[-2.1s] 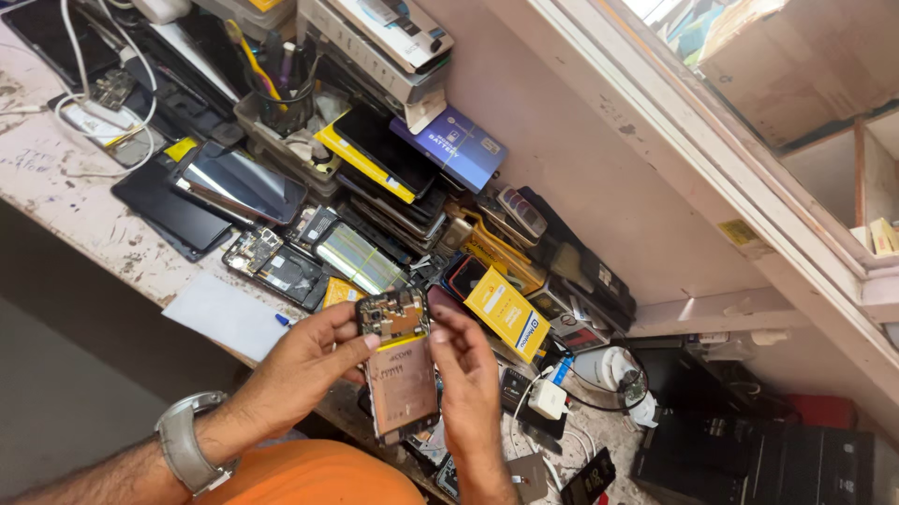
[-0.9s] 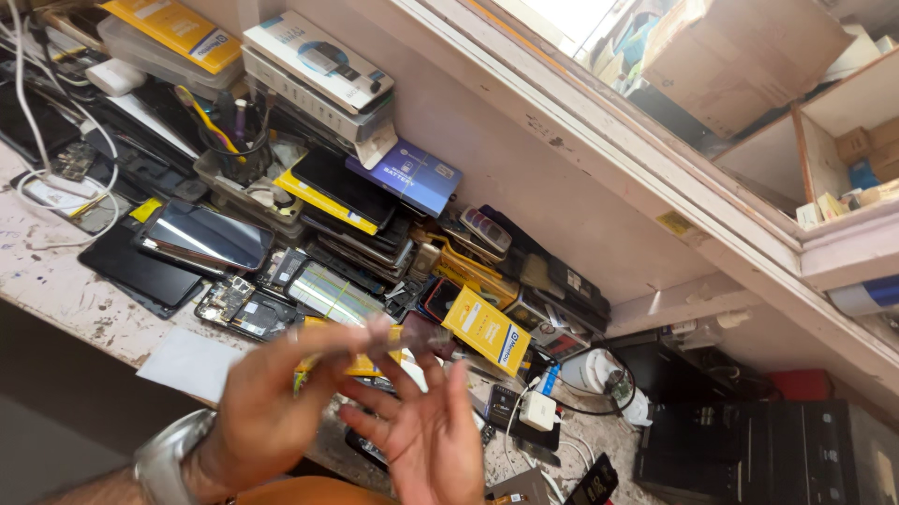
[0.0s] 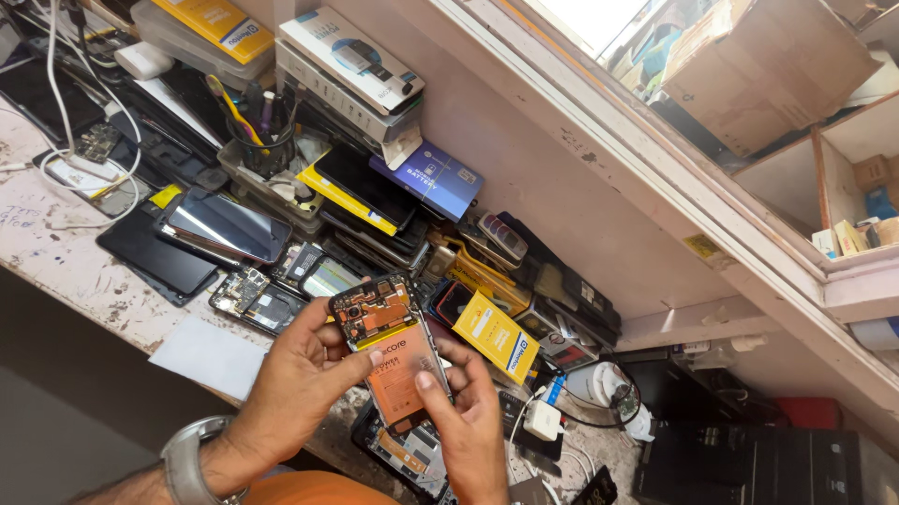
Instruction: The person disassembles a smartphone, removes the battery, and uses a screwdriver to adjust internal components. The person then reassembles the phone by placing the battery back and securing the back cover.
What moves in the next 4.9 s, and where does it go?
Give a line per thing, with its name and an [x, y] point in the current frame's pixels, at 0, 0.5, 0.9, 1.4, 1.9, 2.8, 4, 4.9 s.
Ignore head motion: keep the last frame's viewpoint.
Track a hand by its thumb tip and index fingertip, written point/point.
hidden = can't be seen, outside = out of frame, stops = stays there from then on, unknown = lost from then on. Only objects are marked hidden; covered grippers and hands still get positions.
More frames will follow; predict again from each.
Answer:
opened smartphone with exposed battery: [391, 353] [398, 376] [393, 382] [389, 386] [382, 391] [385, 395] [253, 374] [241, 388]
flat yellow box: [322, 325] [322, 325] [322, 325] [322, 325] [322, 325] [322, 325] [322, 325] [368, 353]
left hand: [376, 354]/[375, 309] [385, 383]/[390, 339] [379, 387]/[389, 335] [378, 368]/[390, 337] [375, 364]/[387, 346] [385, 392]/[403, 345] [240, 368]/[245, 341] [227, 383]/[233, 355]
right hand: [425, 377]/[436, 348] [427, 352]/[442, 312] [421, 352]/[435, 326] [414, 352]/[428, 315] [406, 360]/[423, 317] [396, 357]/[441, 292] [415, 379]/[425, 369] [408, 354]/[410, 348]

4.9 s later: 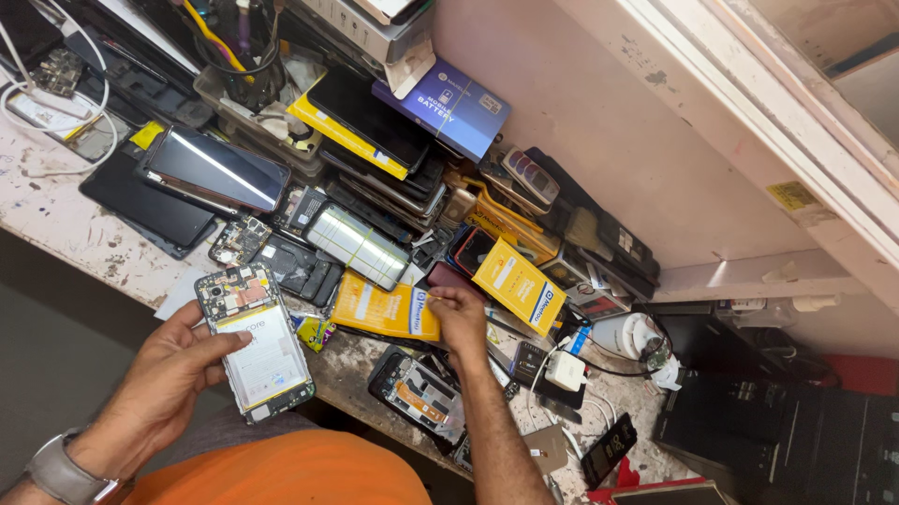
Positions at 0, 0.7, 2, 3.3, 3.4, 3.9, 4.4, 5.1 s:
opened smartphone with exposed battery: [256, 341] [258, 338] [345, 287] [327, 301] [320, 307] [286, 355] [279, 363] [264, 326]
black plastic phone mid-frame: hidden [389, 316] [389, 316] [384, 331] [381, 332] [378, 337] [387, 343] [423, 380]
flat yellow box: [388, 309] [509, 268] stops
silver display panel with orange flex cable: [439, 314] [439, 314] [506, 262] stops
left hand: [240, 338]/[245, 306] [242, 333]/[249, 302] [336, 277]/[341, 264] [320, 288]/[329, 273] [317, 293]/[326, 277] [286, 339]/[306, 318] [278, 347]/[295, 321] [264, 313]/[264, 248]
right hand: [431, 300]/[432, 293] [526, 308]/[544, 302] [517, 300]/[533, 268] [415, 359]/[428, 322] [416, 357]/[427, 322] [419, 353]/[427, 321] [421, 363]/[429, 329] [444, 372]/[454, 334]

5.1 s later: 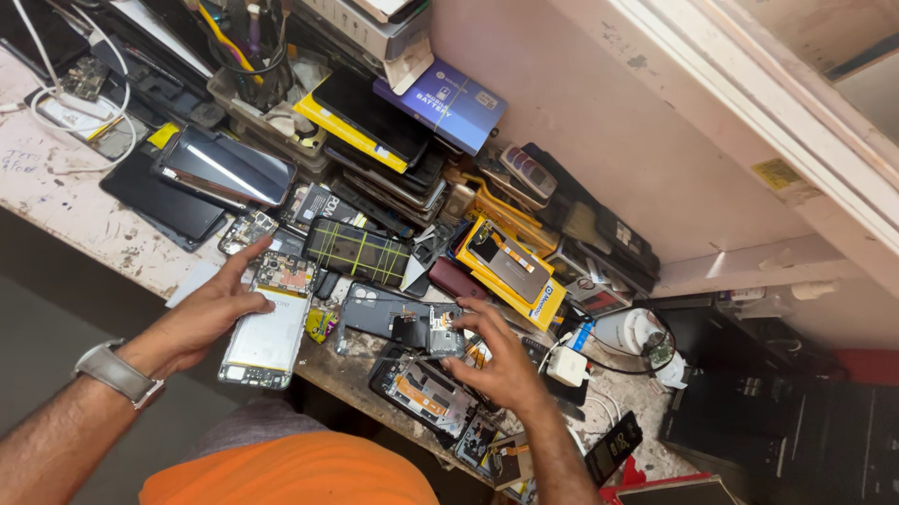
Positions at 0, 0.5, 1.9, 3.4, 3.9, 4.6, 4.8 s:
opened smartphone with exposed battery: [268, 320] [348, 358] [393, 316] [394, 328] [396, 331] [404, 334] [405, 334]
black plastic phone mid-frame: [400, 328] [390, 358] [422, 302] [411, 321] [415, 324] stops
left hand: [268, 307]/[269, 246] [379, 296]/[392, 323] [395, 301]/[405, 309] [363, 284]/[381, 241] [367, 284]/[386, 235] [382, 281]/[392, 238] [386, 288]/[390, 241]
right hand: [443, 365]/[452, 329] [464, 373]/[457, 323] [380, 339]/[416, 291] [408, 358]/[409, 304] [411, 356]/[418, 297] [419, 357]/[419, 303] [419, 357]/[417, 304]

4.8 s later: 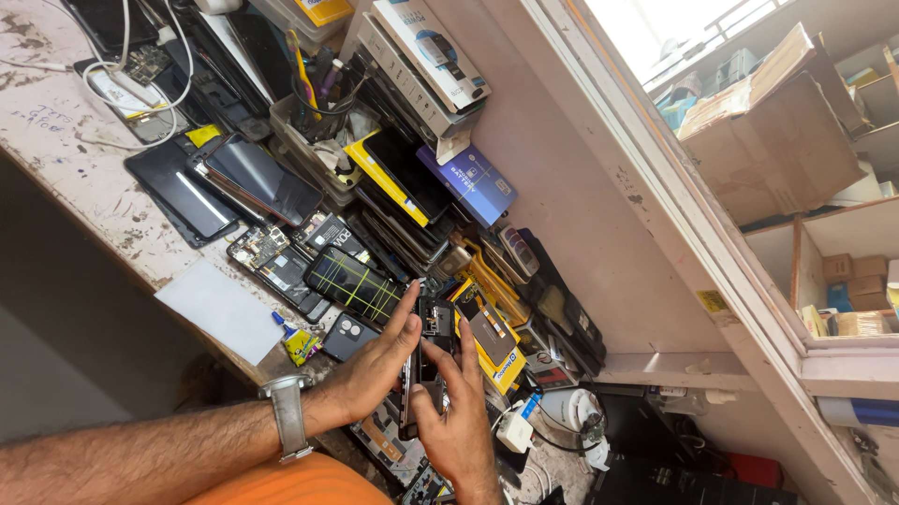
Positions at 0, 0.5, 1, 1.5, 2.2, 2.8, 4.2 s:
opened smartphone with exposed battery: [412, 368] [417, 360] [422, 363] [419, 366] [423, 360] [424, 361] [433, 356]
black plastic phone mid-frame: [430, 363] [436, 351] [434, 361] [432, 364] [437, 357] [436, 358] [443, 345]
left hand: [412, 322]/[410, 282] [416, 326]/[415, 282] [419, 359]/[423, 273] [417, 361]/[418, 277] [414, 365]/[415, 278] [415, 365]/[419, 279] [422, 336]/[426, 267]
right hand: [418, 391]/[425, 342] [411, 392]/[424, 337] [432, 388]/[435, 339] [433, 390]/[433, 343] [424, 392]/[435, 343] [428, 392]/[436, 346] [424, 387]/[455, 332]

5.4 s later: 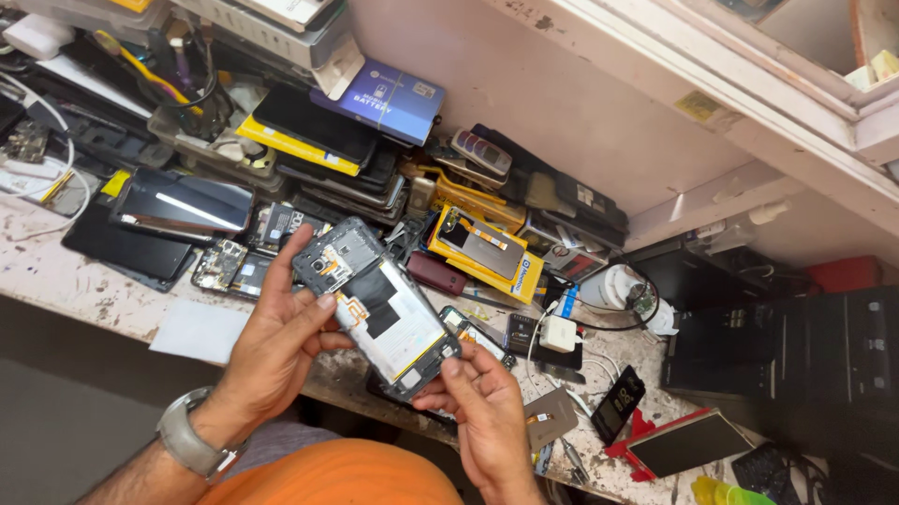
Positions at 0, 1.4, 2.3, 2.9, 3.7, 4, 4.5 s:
opened smartphone with exposed battery: [379, 311] [367, 302] [360, 319] [359, 332] stops
black plastic phone mid-frame: [375, 306] [363, 298] [356, 315] [356, 328] stops
left hand: [327, 298]/[307, 230] [317, 299]/[296, 227] [311, 312]/[299, 237] [315, 321]/[307, 242] [307, 319]/[303, 240] [304, 319]/[298, 237] [311, 315]/[312, 239]
right hand: [449, 360]/[434, 348] [410, 381]/[418, 340] [454, 359]/[437, 352] [442, 370]/[433, 363] [443, 390]/[435, 370] [446, 391]/[434, 377] [440, 395]/[436, 384]

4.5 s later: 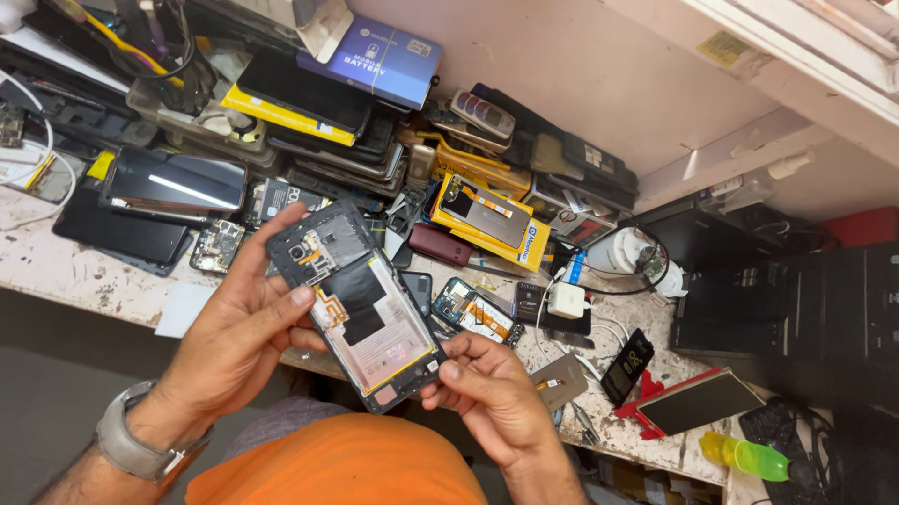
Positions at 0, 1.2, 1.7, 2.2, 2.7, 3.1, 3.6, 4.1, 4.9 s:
opened smartphone with exposed battery: [357, 307] [348, 328] [358, 342] [351, 354] [354, 358] [356, 363] [350, 361] [354, 357] [355, 351]
black plastic phone mid-frame: [354, 303] [345, 323] [354, 337] [355, 344] [356, 348] [354, 355] [353, 354] [354, 350] [358, 343]
left hand: [305, 290]/[301, 208] [296, 329]/[281, 238] [309, 339]/[331, 271] [336, 319]/[338, 315] [336, 325]/[338, 321] [344, 323]/[342, 324] [350, 335]/[351, 330] [344, 312]/[344, 313] [339, 314]/[340, 317]
right hand: [449, 365]/[444, 354] [416, 337]/[421, 315] [411, 344]/[419, 323] [395, 368]/[403, 340] [392, 369]/[401, 347] [388, 360]/[393, 350] [392, 359]/[396, 349] [392, 358]/[390, 327] [392, 350]/[400, 332]

